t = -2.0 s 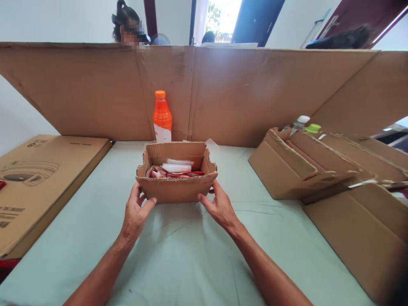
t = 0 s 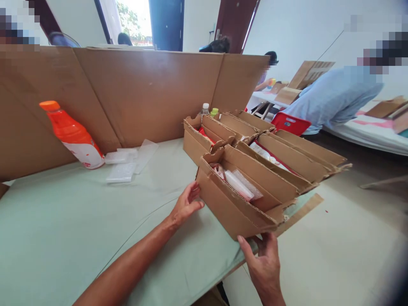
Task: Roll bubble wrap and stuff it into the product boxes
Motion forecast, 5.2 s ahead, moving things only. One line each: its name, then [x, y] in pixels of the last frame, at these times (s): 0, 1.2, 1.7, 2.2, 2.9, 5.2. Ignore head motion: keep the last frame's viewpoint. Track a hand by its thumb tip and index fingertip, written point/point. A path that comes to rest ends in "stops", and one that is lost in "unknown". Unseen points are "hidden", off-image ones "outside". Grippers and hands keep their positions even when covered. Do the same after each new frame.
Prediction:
open cardboard box with red snack packets: [241, 192] [241, 179] stops
bunch of bubble wrap pieces: [241, 184] [248, 173] [248, 173] [248, 173] [248, 173] [184, 210]
left hand: [203, 204]/[199, 182] [190, 240]/[198, 225] [127, 215]/[134, 206] [128, 212]/[135, 206] [129, 213]/[135, 208] [201, 214]/[200, 196]
right hand: [239, 234]/[257, 220] [229, 243]/[225, 237] [178, 197]/[176, 186] [150, 158]/[153, 151] [141, 175]/[144, 164] unknown

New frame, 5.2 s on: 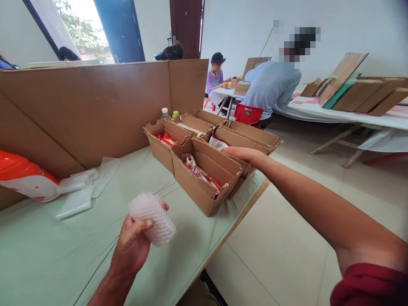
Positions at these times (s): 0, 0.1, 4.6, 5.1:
bunch of bubble wrap pieces: [152, 218] [157, 222] [152, 200] [151, 197]
left hand: [152, 219]/[157, 202] [157, 219]/[162, 204] [146, 192]/[148, 183] [146, 192]/[151, 184]

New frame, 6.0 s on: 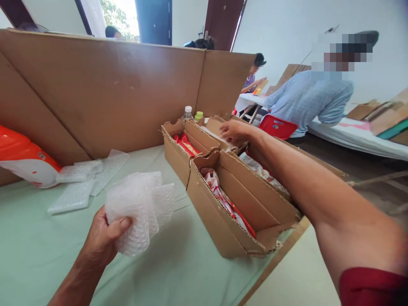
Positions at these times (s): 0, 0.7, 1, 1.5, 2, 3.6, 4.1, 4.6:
bunch of bubble wrap pieces: [139, 211] [135, 272] [96, 279] [46, 283] [12, 295] [64, 178] [54, 173] [58, 177]
left hand: [132, 213]/[131, 202] [146, 280]/[147, 236] [106, 285]/[116, 246] [77, 294]/[95, 258] [58, 301]/[82, 258] [57, 171]/[62, 168] [57, 184]/[47, 176] [66, 188]/[55, 175]
right hand: [222, 136]/[216, 133] [159, 175]/[154, 188] [194, 144]/[187, 145] [190, 152]/[184, 153] [183, 148]/[185, 150] [72, 179]/[82, 165] [69, 142]/[83, 133] [86, 174]/[89, 159]

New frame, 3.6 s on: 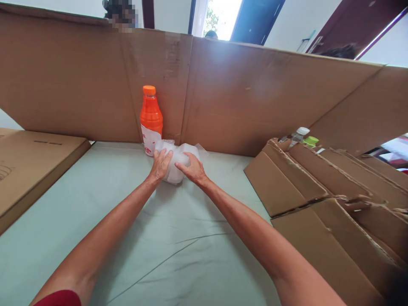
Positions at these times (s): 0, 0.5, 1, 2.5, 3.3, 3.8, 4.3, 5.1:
open cardboard box with red snack packets: [338, 253] [338, 253] [338, 253] [338, 253] [343, 256] [288, 264] outside [153, 233]
bunch of bubble wrap pieces: [177, 162] [171, 154] [171, 158] [176, 156] stops
left hand: [171, 153]/[168, 150] [164, 161]/[157, 152] [168, 167]/[163, 153] [172, 182]/[171, 167] outside/[218, 297] outside outside/[124, 281] [118, 259]/[118, 239]
right hand: [176, 163]/[182, 154] [187, 133]/[192, 128] [181, 162]/[184, 149] [200, 210]/[197, 199] [388, 286]/outside outside outside [192, 267]/[192, 241]

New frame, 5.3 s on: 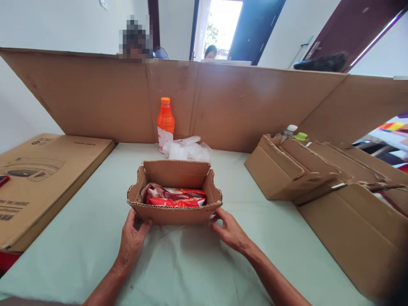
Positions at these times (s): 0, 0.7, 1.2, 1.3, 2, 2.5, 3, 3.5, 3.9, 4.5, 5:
open cardboard box with red snack packets: [175, 196] [180, 196] [174, 193] [171, 194] [177, 184] [179, 178] stops
small bubble wrap sheet: [190, 140] [188, 138] [236, 164] [235, 185] [252, 202] [252, 202] [245, 199] [234, 219] [228, 243] [229, 254] [232, 256]
left hand: [151, 215]/[145, 204] [152, 220]/[146, 209] [153, 219]/[145, 207] [153, 219]/[145, 207] [158, 207]/[150, 199] [155, 213]/[147, 199] [165, 223]/[162, 213] [190, 246]/[195, 234] [212, 273]/[224, 250] [210, 272]/[221, 276] [212, 274]/[221, 278]
right hand: [209, 222]/[202, 211] [197, 146]/[191, 146] [243, 186]/[236, 173] [248, 203]/[240, 192] [205, 216]/[202, 194] [235, 210]/[229, 202] [261, 218]/[251, 213] [237, 232]/[227, 227] [226, 266]/[213, 261] [230, 249]/[223, 230] [236, 235]/[226, 227]

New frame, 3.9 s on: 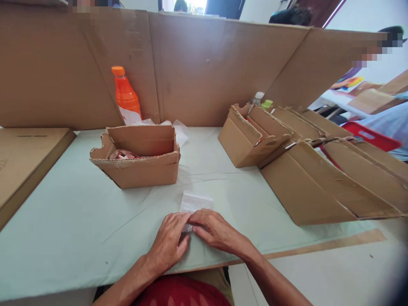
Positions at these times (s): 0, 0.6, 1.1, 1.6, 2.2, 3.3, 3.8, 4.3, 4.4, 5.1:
small bubble wrap sheet: [194, 208] [195, 217] [196, 218] [197, 207] [199, 200] [194, 204] [199, 206] [198, 207] [199, 208] [198, 213]
left hand: [184, 235]/[193, 214] [182, 234]/[190, 235] [182, 235]/[190, 237] [181, 231]/[188, 233] [185, 212]/[190, 200] [179, 219]/[188, 214] [180, 224]/[193, 211] [183, 222]/[197, 200] [183, 225]/[198, 206] [187, 217]/[194, 212]
right hand: [194, 227]/[183, 225] [200, 213]/[193, 198] [202, 200]/[195, 195] [209, 189]/[204, 184] [199, 228]/[194, 220] [200, 225]/[196, 215] [196, 225]/[196, 214] [202, 220]/[197, 213] [201, 219]/[197, 213] [206, 226]/[201, 217]

